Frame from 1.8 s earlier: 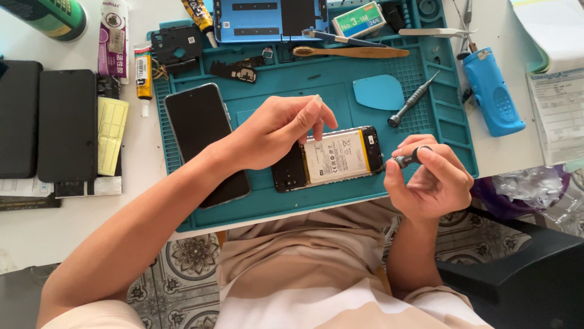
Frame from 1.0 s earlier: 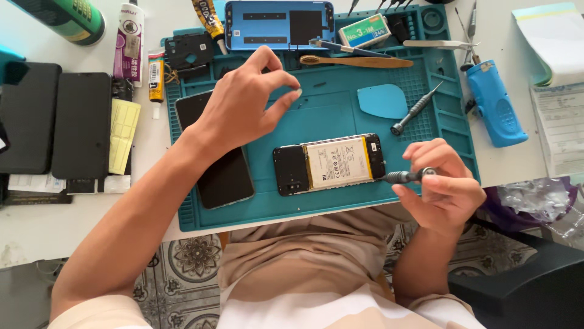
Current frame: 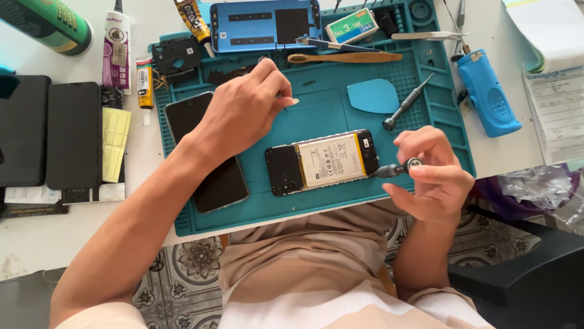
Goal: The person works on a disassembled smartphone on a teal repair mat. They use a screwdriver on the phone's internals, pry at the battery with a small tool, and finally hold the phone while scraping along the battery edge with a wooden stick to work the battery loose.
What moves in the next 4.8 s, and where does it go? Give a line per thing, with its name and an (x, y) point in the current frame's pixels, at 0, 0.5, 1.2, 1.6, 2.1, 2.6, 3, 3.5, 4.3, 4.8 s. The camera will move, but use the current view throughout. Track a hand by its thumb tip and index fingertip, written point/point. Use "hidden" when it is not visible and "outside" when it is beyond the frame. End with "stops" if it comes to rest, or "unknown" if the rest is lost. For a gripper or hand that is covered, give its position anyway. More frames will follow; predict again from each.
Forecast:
gray precision screwdriver: (394, 170) (395, 168) (413, 154) (371, 139) (362, 145) (367, 146) (363, 148) stops
left hand: (290, 102)/(280, 96) (289, 117)/(283, 104) (306, 111)/(287, 104) (317, 111)/(314, 125) (316, 110)/(308, 125) (322, 119)/(311, 128) (323, 119)/(311, 129) (320, 117)/(308, 131) stops
right hand: (382, 190)/(410, 169) (396, 187)/(420, 165) (403, 154)/(453, 126) (382, 149)/(405, 137) (372, 149)/(389, 140) (373, 153)/(417, 144) (373, 155)/(415, 153) stops

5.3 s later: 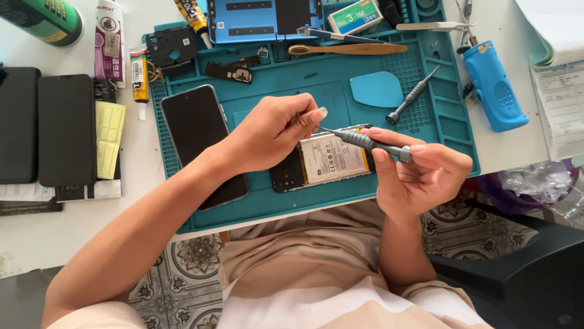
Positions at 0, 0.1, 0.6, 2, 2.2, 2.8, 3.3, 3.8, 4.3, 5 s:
gray precision screwdriver: (367, 143) (367, 142) (366, 141) (404, 129) (407, 127) (403, 127) (391, 122) stops
left hand: (322, 115)/(309, 129) (322, 115)/(309, 129) (322, 113)/(307, 129) (320, 108)/(320, 122) (320, 107)/(320, 122) (320, 108)/(321, 123) (321, 107)/(322, 123) (315, 99)/(320, 120) (299, 85)/(289, 87) (285, 86)/(277, 84)
right hand: (378, 148)/(423, 146) (379, 148)/(423, 146) (379, 148)/(421, 145) (411, 124)/(447, 123) (413, 123)/(450, 123) (405, 122)/(440, 124) (382, 131)/(415, 112) (377, 126)/(410, 104) (376, 126)/(409, 105) (383, 128)/(411, 103)

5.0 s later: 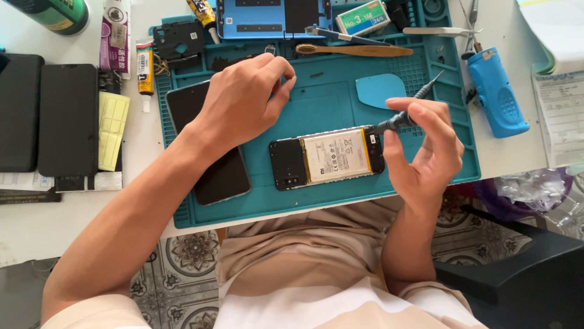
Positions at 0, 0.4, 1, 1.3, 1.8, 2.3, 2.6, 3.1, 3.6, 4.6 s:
gray precision screwdriver: (394, 122) (394, 120) (396, 122) (399, 121) (394, 122) (404, 122) (395, 121) (401, 118) (393, 118) (416, 120)
left hand: (289, 84)/(282, 83) (292, 88)/(286, 86) (297, 90)/(288, 85) (298, 91)/(288, 85) (299, 91)/(289, 85) (299, 91)/(288, 85) (299, 92)/(289, 84) (298, 93)/(288, 85) (299, 91)/(289, 83) (287, 101)/(279, 95)
right hand: (386, 130)/(415, 105) (384, 127)/(420, 103) (376, 129)/(420, 105) (381, 126)/(433, 103) (392, 127)/(425, 110) (383, 124)/(438, 106) (396, 126)/(421, 103) (386, 125)/(423, 107) (386, 127)/(413, 105) (397, 124)/(451, 110)

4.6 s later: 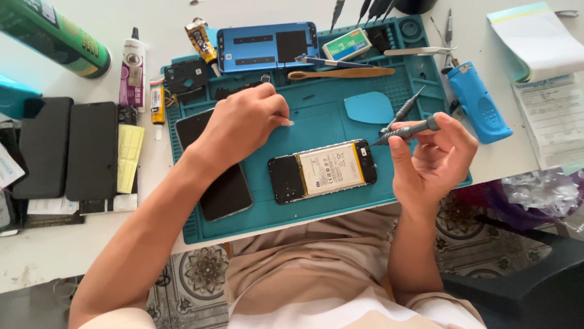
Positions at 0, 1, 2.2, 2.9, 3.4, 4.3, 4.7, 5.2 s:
gray precision screwdriver: (408, 132) (375, 158) (373, 152) stops
left hand: (286, 121)/(279, 117) (318, 129)/(308, 153) (318, 130)/(310, 148) (322, 131)/(315, 152) stops
right hand: (391, 137)/(439, 120) (369, 161)/(426, 160) (369, 156)/(419, 157) (364, 158)/(413, 156) (365, 156)/(415, 157) (367, 157)/(416, 157) (366, 159)/(417, 155) (366, 156)/(417, 150)

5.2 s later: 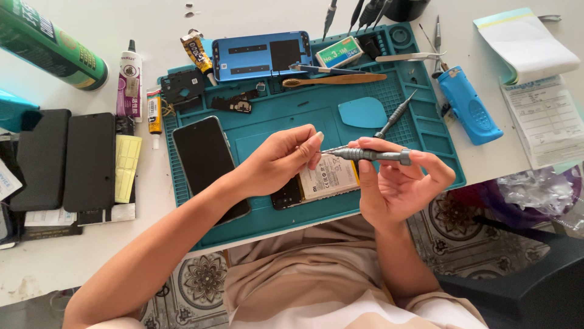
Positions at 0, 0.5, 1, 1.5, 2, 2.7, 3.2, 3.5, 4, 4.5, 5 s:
gray precision screwdriver: (367, 154) (371, 152) (381, 151) (401, 147) stops
left hand: (319, 139)/(310, 161) (323, 142)/(312, 161) (321, 142)/(321, 162) (325, 143)/(325, 163) (328, 142)/(328, 163) (320, 132)/(323, 154) (290, 111)/(289, 103) (294, 123)/(293, 114) (297, 121)/(292, 119) (287, 112)/(283, 109) (296, 125)/(295, 118)
right hand: (362, 160)/(412, 153) (366, 156)/(415, 149) (378, 155)/(427, 150) (391, 152)/(425, 141) (390, 151)/(422, 136) (395, 159)/(415, 137) (395, 159)/(416, 134) (396, 159)/(415, 133) (392, 162)/(413, 134) (397, 157)/(421, 129) (393, 153)/(420, 127)

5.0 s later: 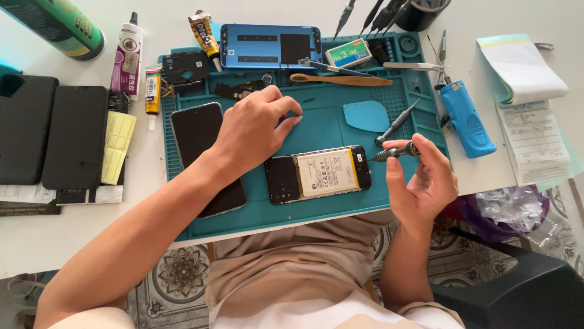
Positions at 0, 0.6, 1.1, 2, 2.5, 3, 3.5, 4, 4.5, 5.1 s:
gray precision screwdriver: (394, 152) (406, 152) (386, 171) (372, 169) (367, 167) (390, 169) (392, 164) (387, 159) (382, 158) (387, 154)
left hand: (295, 121)/(295, 114) (299, 111)/(291, 112) (328, 140)/(325, 145) (327, 137)/(320, 153) (327, 139)/(316, 150) (327, 133)/(328, 152) stops
right hand: (389, 158)/(418, 135) (405, 155)/(442, 136) (392, 179)/(435, 178) (381, 176)/(420, 179) (374, 177)/(409, 179) (402, 171)/(438, 166) (399, 161)/(427, 151) (393, 155)/(413, 148) (379, 162)/(405, 148) (373, 158)/(409, 143)

